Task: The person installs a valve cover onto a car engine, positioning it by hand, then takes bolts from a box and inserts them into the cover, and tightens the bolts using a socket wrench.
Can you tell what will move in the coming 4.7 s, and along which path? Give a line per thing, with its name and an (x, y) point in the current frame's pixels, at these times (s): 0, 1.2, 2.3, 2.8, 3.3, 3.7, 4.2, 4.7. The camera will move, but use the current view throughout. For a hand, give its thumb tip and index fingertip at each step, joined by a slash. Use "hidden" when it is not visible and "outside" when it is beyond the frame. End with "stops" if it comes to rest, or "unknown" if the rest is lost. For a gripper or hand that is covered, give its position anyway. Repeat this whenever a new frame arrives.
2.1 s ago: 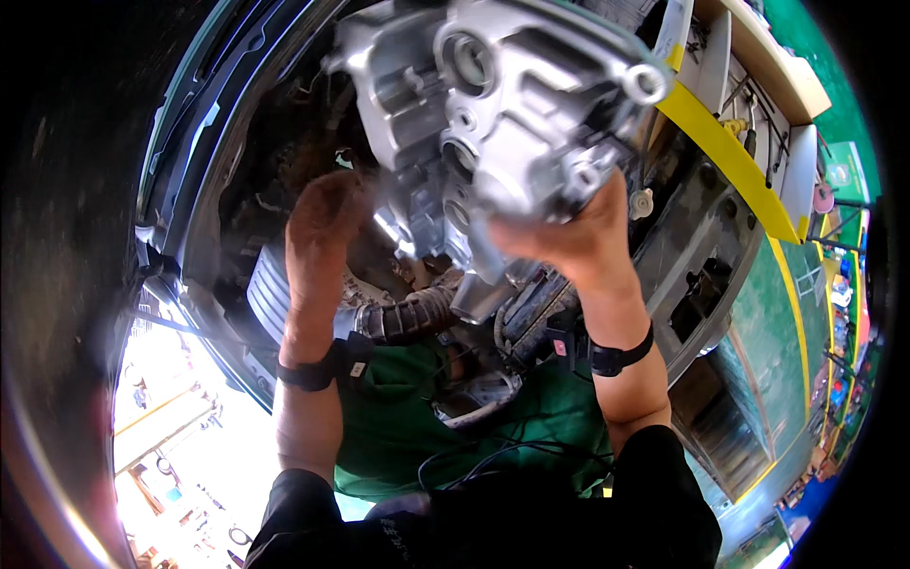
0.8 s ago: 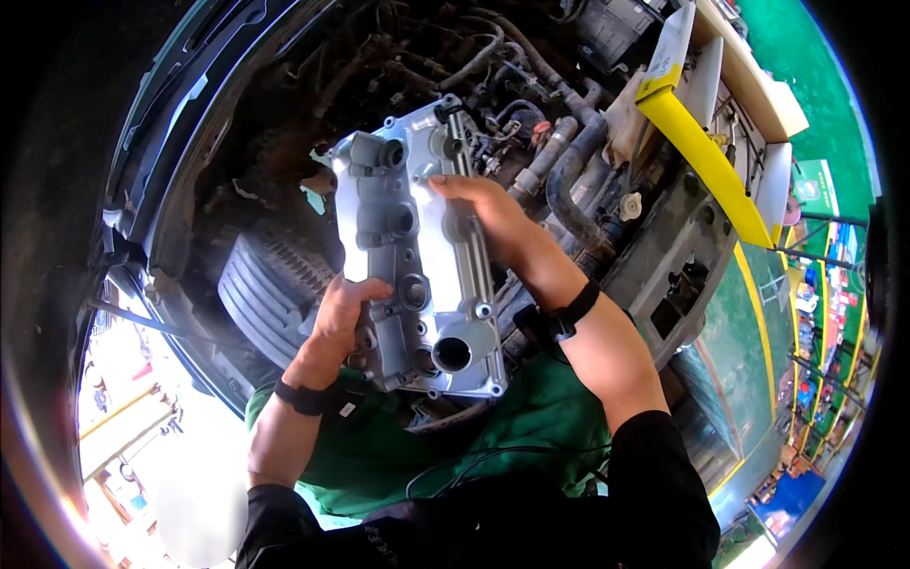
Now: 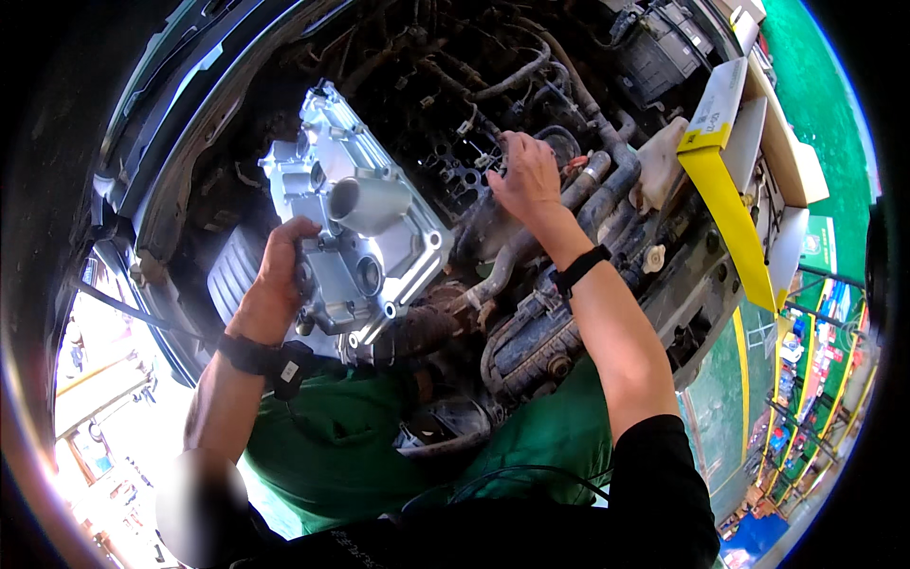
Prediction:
silver valve cover: (348, 220) (393, 170) (402, 167) (414, 160) (415, 159) (417, 157) (416, 154) (423, 151)
left hand: (313, 214)/(341, 225) (373, 179)/(381, 181) (377, 168)/(381, 176) (392, 158)/(396, 164) (394, 159)/(397, 170) (396, 161)/(399, 172) (398, 159)/(397, 177) (411, 159)/(406, 182)
right hand: (491, 172)/(507, 135) (485, 138)/(492, 133) (491, 132)/(494, 131) (491, 132)/(494, 131) (491, 131)/(495, 127) (487, 129)/(492, 129) (488, 126)/(491, 125) (442, 89)/(471, 78)

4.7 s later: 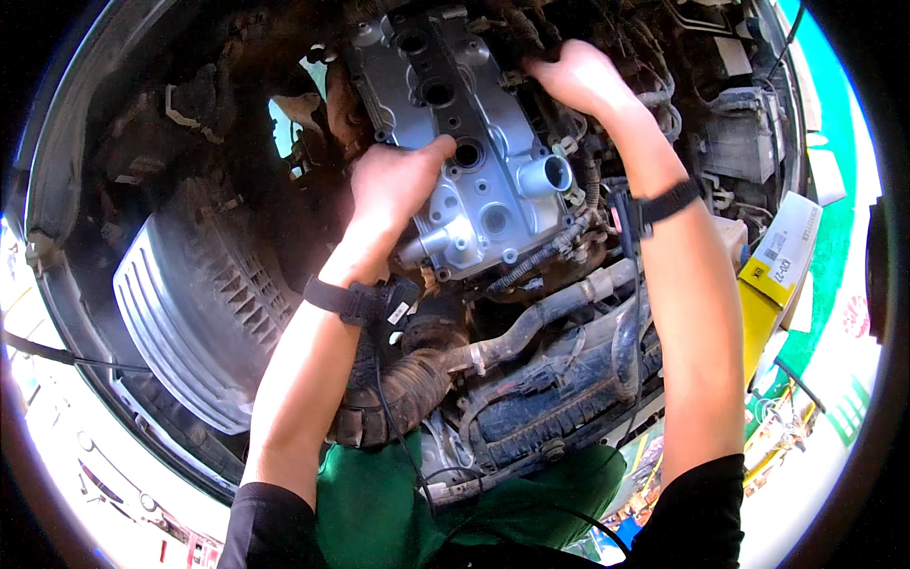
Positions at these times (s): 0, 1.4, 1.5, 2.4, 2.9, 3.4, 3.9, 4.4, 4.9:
black corrugated wiring harness: (572, 125) (588, 123) (579, 121) (574, 155) (580, 159) (588, 151) (582, 136) (583, 134) (576, 122)
left hand: (444, 146)/(421, 171) (440, 130)/(419, 156) (435, 126)/(413, 152) (436, 123)/(400, 145) (452, 128)/(407, 152) (462, 129)/(412, 145) (432, 156)/(408, 183) (487, 230)/(474, 213) (488, 232)/(473, 213)
right hand: (522, 63)/(558, 63) (533, 38)/(538, 67) (532, 40)/(538, 68) (548, 217)/(585, 177) (563, 208)/(576, 190) (566, 191)/(572, 186) (549, 175)/(572, 160) (576, 171)/(570, 157) (590, 163)/(573, 141)

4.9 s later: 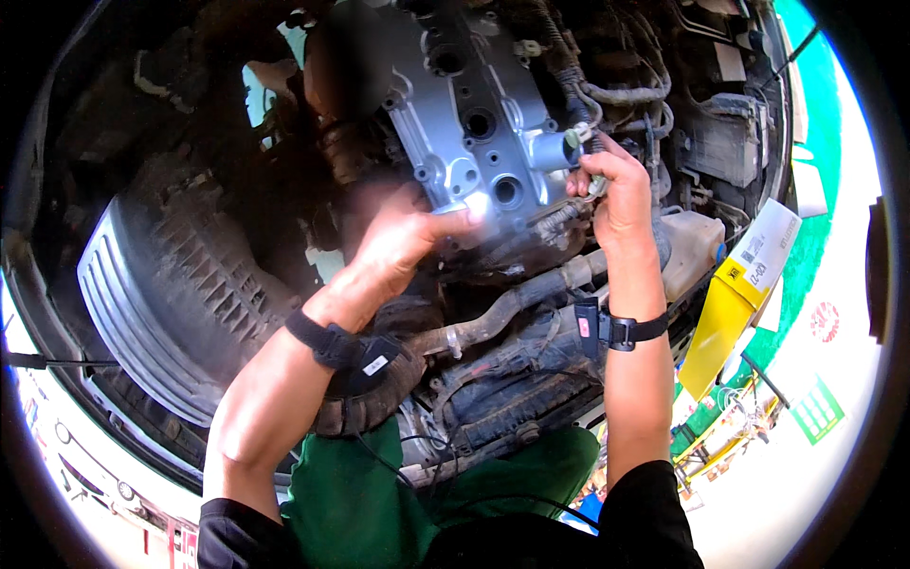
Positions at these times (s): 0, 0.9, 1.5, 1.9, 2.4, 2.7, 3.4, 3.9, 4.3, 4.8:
black corrugated wiring harness: (580, 111) (586, 110) (586, 114) (589, 109) (583, 105) (586, 99) (582, 89) (572, 98) stops
left hand: (484, 215)/(465, 192) (478, 191)/(486, 192) (476, 188)/(481, 194) (479, 190)/(482, 188) (479, 201)/(478, 197) (485, 200)/(480, 192) (487, 205)/(475, 184) (486, 207)/(476, 185) (487, 212)/(475, 189) (483, 204)/(474, 188)
right hand: (590, 155)/(573, 130) (590, 145)/(586, 142) (584, 152)/(583, 142) (581, 158)/(583, 141) (583, 159)/(589, 155) (565, 34)/(590, 37) (539, 16)/(540, 22) (500, 39)/(517, 33) (492, 21)/(513, 25) outside

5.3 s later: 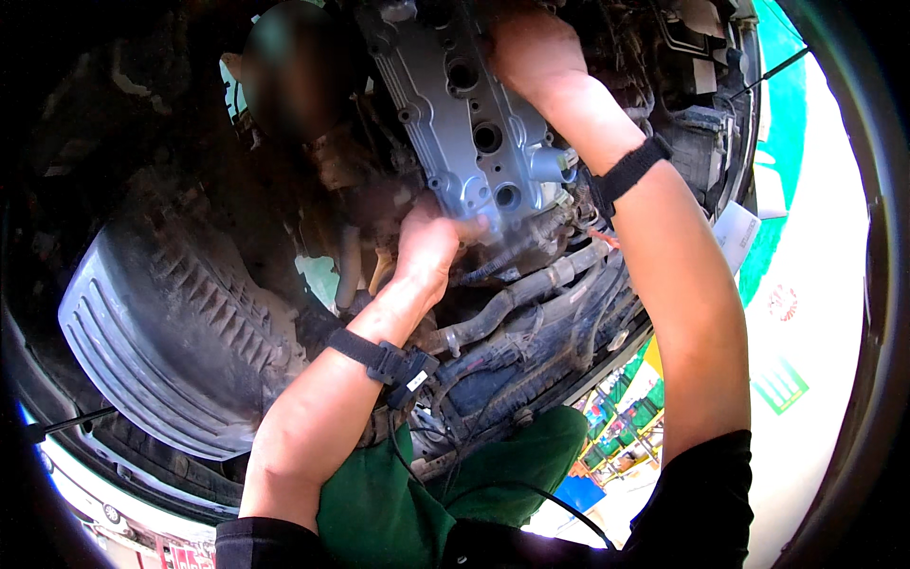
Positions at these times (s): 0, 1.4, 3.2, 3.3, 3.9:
left hand: (485, 215)/(472, 196) (477, 214)/(463, 207) (460, 216)/(450, 210) (459, 214)/(448, 210) (452, 218)/(452, 213)
right hand: (499, 26)/(497, 12) (448, 28)/(443, 0) (437, 168)/(476, 145) (436, 168)/(475, 145) (428, 166)/(464, 145)

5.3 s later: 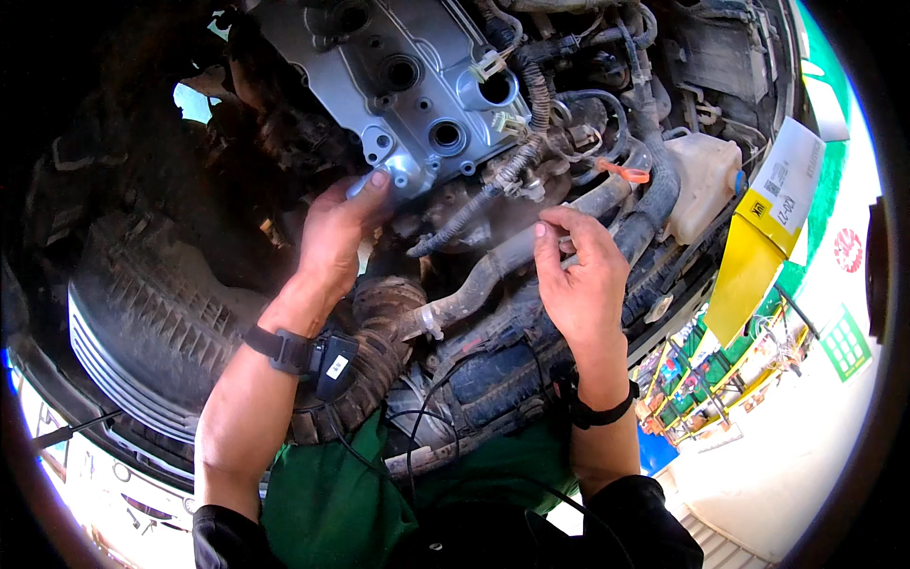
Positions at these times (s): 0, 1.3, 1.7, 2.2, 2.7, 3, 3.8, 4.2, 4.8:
silver valve cover: (395, 71) (369, 56) (369, 48) (389, 61) (390, 59) (389, 60) (393, 62) (398, 47) (378, 63)
black corrugated wiring harness: (533, 78) (533, 78) (533, 78) (533, 78) (506, 42) (510, 49) (523, 54) stops
left hand: (385, 171)/(390, 180) (352, 103)/(291, 71) (398, 76)/(365, 32) (380, 86)/(367, 47) (371, 84)/(365, 47) (366, 86)/(358, 49) (360, 89)/(351, 54) (371, 88)/(360, 53) (355, 84)/(346, 50)
right hand: (543, 229)/(550, 215) (441, 48)/(439, 20) (435, 48)/(432, 19) (622, 144)/(628, 121) (493, 55)/(532, 41) (491, 40)/(494, 50) (466, 368)/(466, 343) (474, 338)/(472, 321) (457, 350)/(458, 333)

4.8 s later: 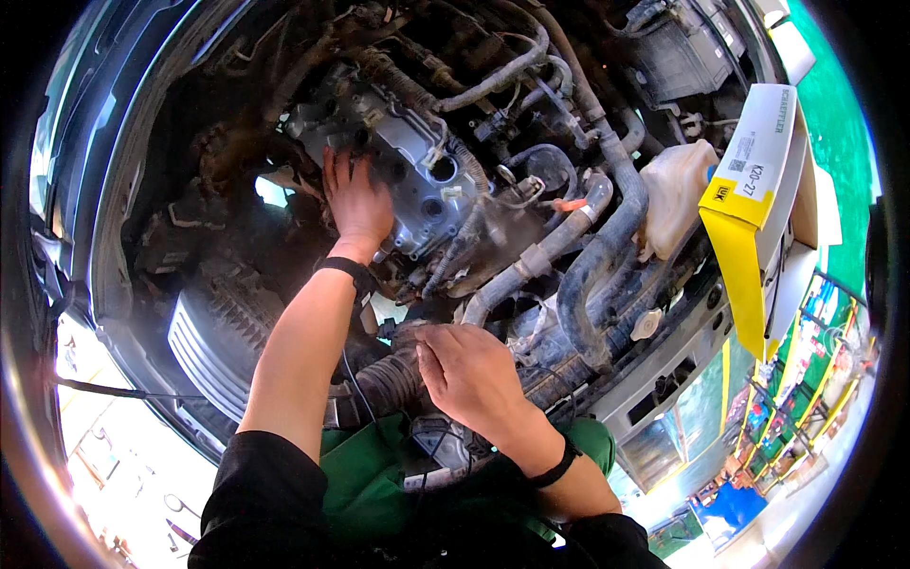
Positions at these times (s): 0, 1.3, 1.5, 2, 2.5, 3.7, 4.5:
left hand: (377, 179)/(367, 156) (366, 171)/(341, 145) (370, 173)/(338, 149) (375, 175)/(346, 150) (384, 172)/(357, 147) (395, 295)/(383, 291) (367, 199)/(376, 211)
right hand: (426, 347)/(427, 336) (418, 341)/(426, 340) (420, 339)/(429, 338) (429, 344)/(437, 330) (440, 349)/(444, 327) (454, 326)/(459, 307) (429, 304)/(435, 293)

